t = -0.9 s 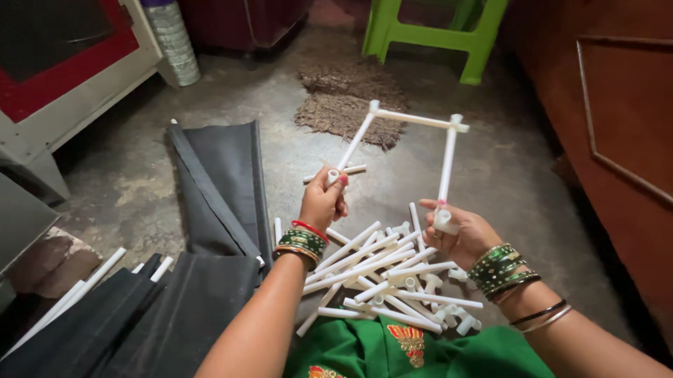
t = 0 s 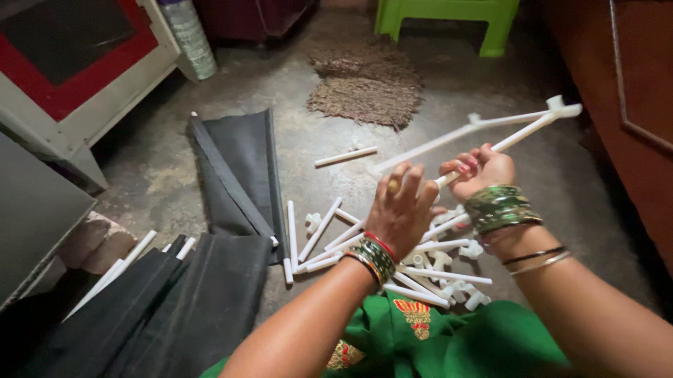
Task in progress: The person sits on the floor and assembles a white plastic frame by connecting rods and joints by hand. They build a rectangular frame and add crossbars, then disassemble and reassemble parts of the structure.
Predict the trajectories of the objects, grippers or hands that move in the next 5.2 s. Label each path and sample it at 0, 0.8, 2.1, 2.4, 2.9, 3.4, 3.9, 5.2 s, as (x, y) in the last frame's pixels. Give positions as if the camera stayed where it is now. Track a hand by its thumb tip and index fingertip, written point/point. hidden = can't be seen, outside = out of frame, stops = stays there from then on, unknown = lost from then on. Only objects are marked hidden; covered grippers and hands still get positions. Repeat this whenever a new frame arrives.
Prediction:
white plastic rod frame with joints: (513, 119) (530, 81) (462, 79) (467, 70) (513, 81) (528, 84) (540, 114) (540, 80)
white plastic corner connector: (375, 171) (368, 118) (348, 169) (357, 160) (393, 170) (404, 177) (415, 182) (408, 183)
long white plastic rod: (424, 148) (426, 90) (380, 113) (391, 101) (433, 102) (463, 112) (469, 126) (462, 113)
left hand: (438, 206)/(432, 188) (441, 191)/(434, 185) (355, 167)/(337, 139) (368, 154)/(358, 145) (404, 156)/(386, 157) (411, 160)/(405, 173) (403, 168)/(401, 179) (404, 157)/(394, 162)
right hand: (490, 145)/(482, 155) (519, 134)/(496, 160) (487, 143)/(485, 172) (478, 154)/(464, 171) (456, 93)/(430, 110) (481, 98)/(462, 112) (491, 111)/(470, 125) (484, 94)/(460, 113)

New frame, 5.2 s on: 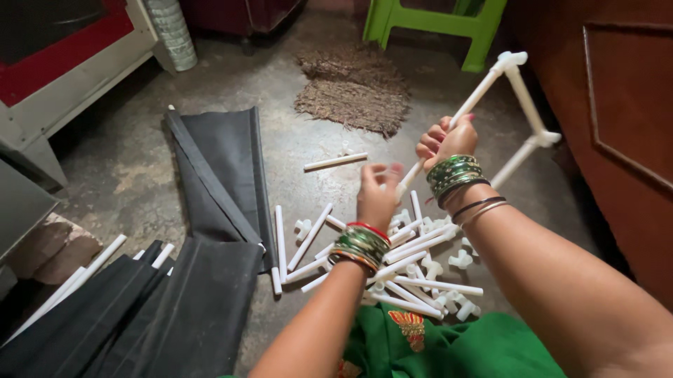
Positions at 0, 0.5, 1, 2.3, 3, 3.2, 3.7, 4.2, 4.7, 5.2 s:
white plastic rod frame with joints: (526, 101) (508, 122) (530, 107) (370, 105) (350, 154) (353, 151) (347, 139) (340, 141) (382, 154) (432, 169)
long white plastic rod: (450, 128) (448, 136) (459, 130) (399, 192) (438, 192) (426, 207) (417, 202) (426, 211) hidden hidden
left hand: (392, 170)/(381, 174) (389, 177)/(380, 181) (399, 177)/(398, 180) (343, 154)/(325, 137) (348, 167)/(336, 174) (349, 169)/(341, 167) (348, 165)/(337, 158) (338, 165)/(332, 162) (355, 176)/(351, 168) (385, 179)/(382, 186)
right hand: (471, 111)/(448, 129) (468, 123)/(446, 134) (482, 114)/(458, 130) (394, 184)/(404, 207) (369, 196)/(381, 191) (369, 195)/(377, 207) (369, 192)/(374, 199) (376, 201)/(384, 193) (404, 152)/(393, 163) (452, 137)/(439, 160)

